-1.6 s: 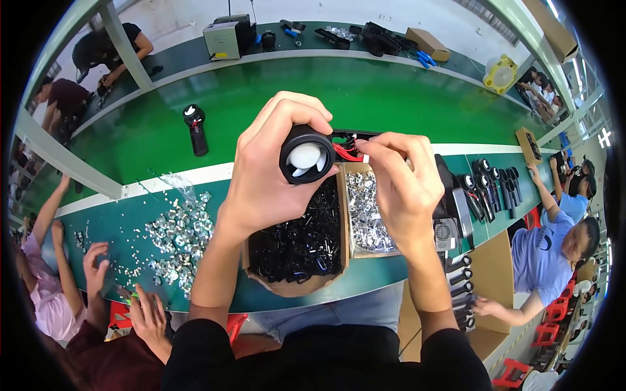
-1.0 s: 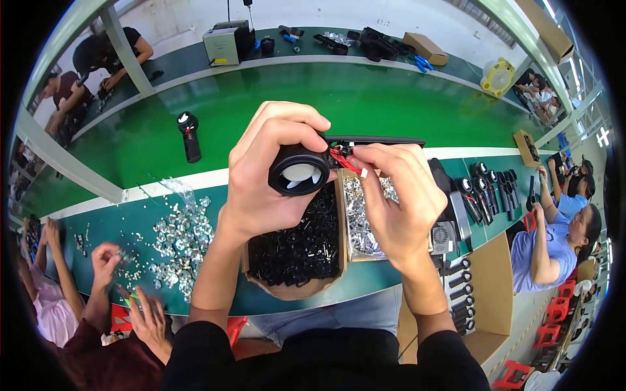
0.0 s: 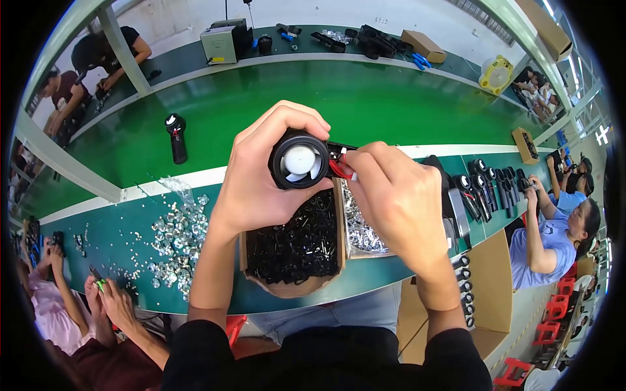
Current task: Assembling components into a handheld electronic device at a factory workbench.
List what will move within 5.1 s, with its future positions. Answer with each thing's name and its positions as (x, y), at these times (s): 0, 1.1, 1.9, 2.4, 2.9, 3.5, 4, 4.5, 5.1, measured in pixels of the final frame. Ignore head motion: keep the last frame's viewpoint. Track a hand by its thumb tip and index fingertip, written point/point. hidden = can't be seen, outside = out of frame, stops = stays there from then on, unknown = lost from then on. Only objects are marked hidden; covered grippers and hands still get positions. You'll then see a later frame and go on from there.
black handheld fan with open handle: (333, 161) (336, 179) (334, 183) (336, 168) (330, 161) (321, 146) (322, 118) (328, 102) (318, 103)
left hand: (326, 179)/(321, 136) (336, 204)/(329, 159) (330, 206)/(322, 171) (329, 189)/(329, 143) (327, 185)/(321, 128) (314, 146)/(304, 97) (302, 129)/(265, 76) (280, 117)/(254, 76) (283, 125)/(270, 88)
right hand: (357, 174)/(356, 161) (367, 198)/(363, 185) (369, 205)/(361, 190) (375, 196)/(357, 172) (355, 206)/(356, 132) (341, 181)/(330, 153) (337, 143)/(344, 120) (331, 119)/(348, 103) (463, 210)/(468, 200)

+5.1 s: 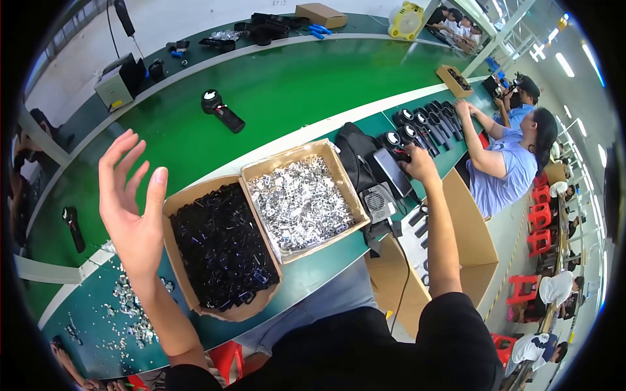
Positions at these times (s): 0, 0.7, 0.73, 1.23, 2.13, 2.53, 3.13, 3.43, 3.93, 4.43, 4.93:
black handheld fan with open handle: (400, 150) (214, 217) (208, 219) (197, 235) (143, 217) (105, 211) (121, 201) (115, 212) (138, 209) (140, 223) (179, 230)
left hand: (156, 166)/(134, 135) (207, 180)/(217, 153) (203, 178)/(213, 154) (194, 178)/(201, 170) (159, 214)/(185, 164) (122, 144)/(174, 147) (150, 150)/(178, 146) (157, 153)/(174, 147) (177, 164)/(189, 157) (178, 167)/(194, 163) (211, 217)/(195, 180)
right hand: (402, 165)/(405, 153) (266, 230)/(268, 195) (262, 232)/(257, 190) (261, 221)/(234, 204) (208, 170)/(204, 159) (229, 220)/(222, 213) (240, 221)/(235, 216) (242, 214)/(226, 199) (216, 165)/(218, 150) (211, 169)/(220, 141) (237, 220)/(208, 192)

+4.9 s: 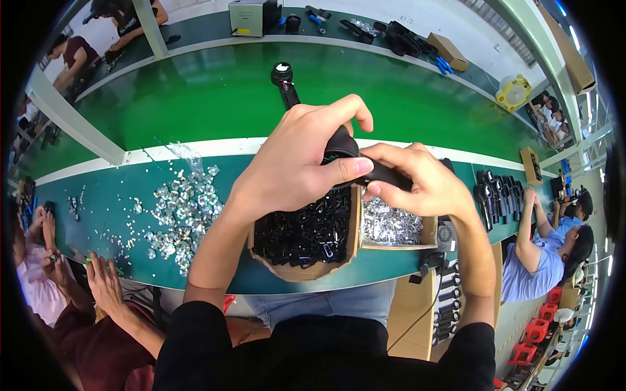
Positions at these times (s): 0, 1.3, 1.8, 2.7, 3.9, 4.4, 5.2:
black handheld fan with open handle: (360, 164) (352, 164) (345, 163) (344, 155) (310, 161) (303, 164) (308, 173)
left hand: (370, 171)/(359, 133) (371, 171)/(359, 117) (356, 167)/(350, 109) (333, 157)/(326, 122) (303, 186)/(306, 147) (303, 192)/(300, 167) (304, 195)/(304, 174)
right hand: (371, 186)/(354, 150) (353, 189)/(352, 161) (349, 190)/(344, 160) (376, 164)/(375, 136) (337, 147)/(332, 140) (337, 147)/(333, 142) (328, 168)/(329, 160)

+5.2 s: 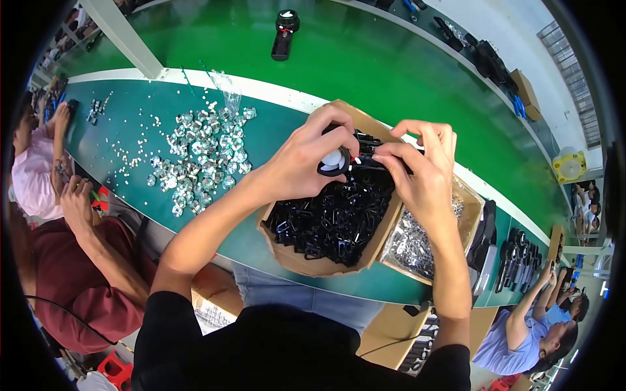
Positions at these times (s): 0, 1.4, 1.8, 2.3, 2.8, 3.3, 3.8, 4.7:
left hand: (340, 177)/(351, 154) (338, 173)/(347, 150) (331, 171)/(350, 158) (325, 173)/(348, 159) (322, 173)/(346, 158) (322, 173)/(345, 158) (319, 170)/(345, 157) (327, 172)/(341, 161)
right hand: (381, 158)/(386, 150) (381, 160)/(375, 151) (378, 172)/(372, 161) (373, 169)/(377, 165) (372, 166)/(375, 163) (376, 169)/(372, 161) (369, 168)/(370, 159) (366, 167)/(372, 167)

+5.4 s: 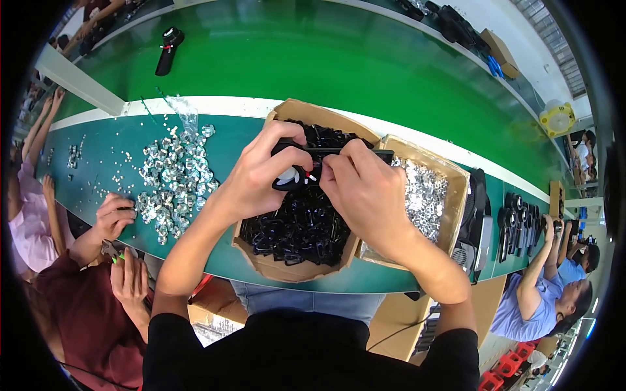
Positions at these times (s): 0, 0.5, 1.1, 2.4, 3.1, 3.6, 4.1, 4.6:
black handheld fan with open handle: (315, 160) (313, 161) (312, 168) (303, 170) (302, 171) (302, 168) (306, 168) (305, 161)
left hand: (284, 180)/(304, 164) (284, 181)/(304, 165) (287, 186)/(308, 170) (291, 186)/(293, 119) (291, 184)/(292, 118) (291, 190)/(289, 116) (296, 187)/(294, 117) (291, 181)/(295, 121)
right hand: (331, 171)/(341, 175) (332, 173)/(338, 171) (332, 175)/(322, 153) (322, 186)/(323, 176) (322, 183)/(322, 174) (315, 181)/(322, 161) (312, 182)/(305, 168) (317, 170)/(324, 154)

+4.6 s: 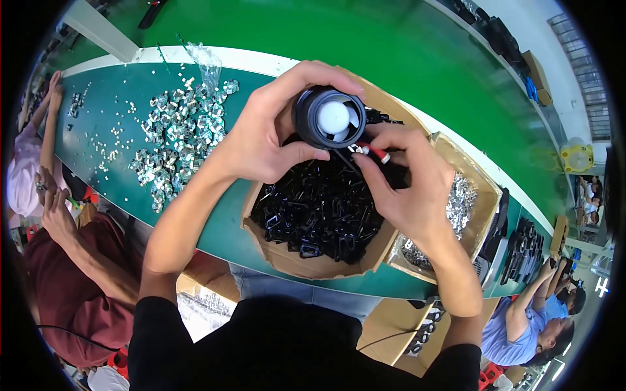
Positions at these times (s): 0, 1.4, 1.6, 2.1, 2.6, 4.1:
small silver metal piece: hidden hidden (441, 177) (388, 153) (369, 149) hidden
left hand: (327, 162)/(353, 90) (329, 156)/(350, 81) (339, 163)/(350, 87) (346, 166)/(358, 92) (344, 159)/(356, 97) (345, 170)/(357, 97)
right hand: (360, 154)/(374, 137) (432, 198)/(434, 188) (439, 187)/(440, 175) (389, 166)/(398, 154) (375, 154)/(379, 146) (372, 154)/(380, 149)

